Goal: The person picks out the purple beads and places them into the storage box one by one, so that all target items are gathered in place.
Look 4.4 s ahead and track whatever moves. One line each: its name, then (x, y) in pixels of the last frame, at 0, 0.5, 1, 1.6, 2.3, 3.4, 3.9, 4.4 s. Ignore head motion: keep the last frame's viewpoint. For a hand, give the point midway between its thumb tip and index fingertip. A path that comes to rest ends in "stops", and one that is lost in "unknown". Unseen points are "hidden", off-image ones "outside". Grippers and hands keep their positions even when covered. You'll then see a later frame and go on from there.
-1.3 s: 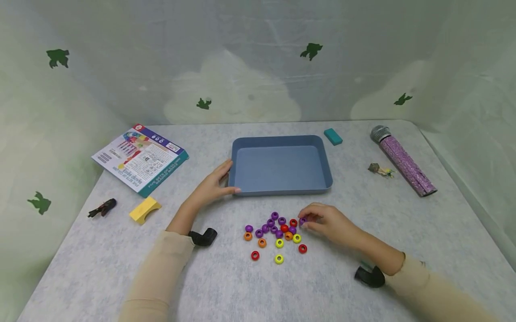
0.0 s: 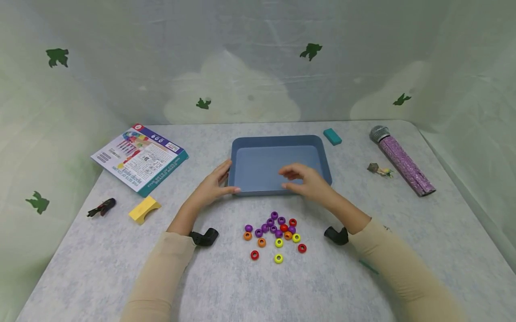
purple bead: (274, 216) (274, 216) (274, 216) (277, 208) (294, 178) (295, 185) stops
purple bead: (281, 220) (281, 220) (281, 220) (281, 220) (281, 220) (283, 222) (296, 171) (299, 175)
right hand: (273, 181) (265, 213) (267, 209) (267, 208) (284, 180) (274, 221) (288, 174) (290, 174)

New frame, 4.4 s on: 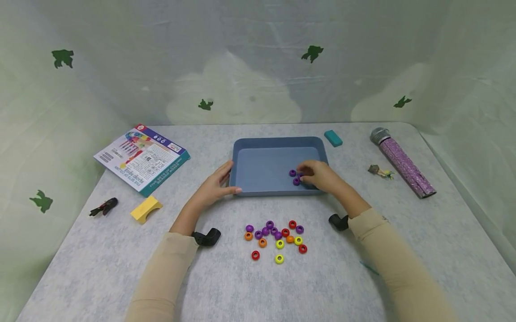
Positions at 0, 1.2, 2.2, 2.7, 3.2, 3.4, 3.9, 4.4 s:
purple bead: (299, 229) (299, 202) (289, 174) (285, 189) stops
purple bead: (270, 224) (270, 224) (270, 224) (270, 224) (269, 225) (271, 217) (280, 177) (282, 179)
right hand: (291, 175) (291, 203) (284, 174) (267, 211) (261, 226) (261, 217) (271, 176) (272, 177)

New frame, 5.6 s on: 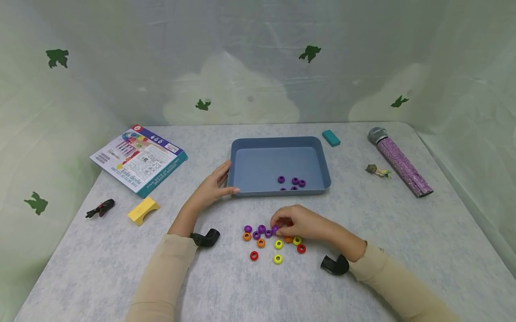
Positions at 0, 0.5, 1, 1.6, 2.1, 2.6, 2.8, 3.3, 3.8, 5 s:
purple bead: (275, 229) (278, 180) (284, 179) (287, 183) (289, 187) stops
purple bead: (261, 229) (261, 229) (261, 229) (261, 229) (261, 229) (262, 232) (262, 222) (282, 177) hidden (284, 182)
right hand: (267, 228) (270, 180) (276, 179) (263, 192) (253, 229) (251, 235) (253, 222) (273, 177) (273, 178) (263, 232)

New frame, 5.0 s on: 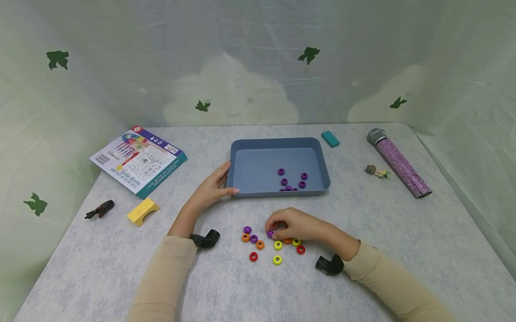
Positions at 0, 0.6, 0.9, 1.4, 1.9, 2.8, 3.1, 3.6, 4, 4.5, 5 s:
purple bead: (271, 234) (288, 175) (289, 181) (291, 182) stops
purple bead: (248, 230) (248, 230) (248, 230) (248, 230) (248, 230) (275, 177) (283, 173) hidden hidden hidden hidden
purple bead: (254, 239) (254, 239) (254, 239) (254, 239) (254, 239) (254, 239) (254, 239) (254, 239) (254, 239) (254, 239) (255, 228)
right hand: (262, 232) (279, 176) (280, 181) (264, 186) (240, 227) (265, 179) (275, 174) (272, 176) (249, 210) (244, 238) (247, 229)

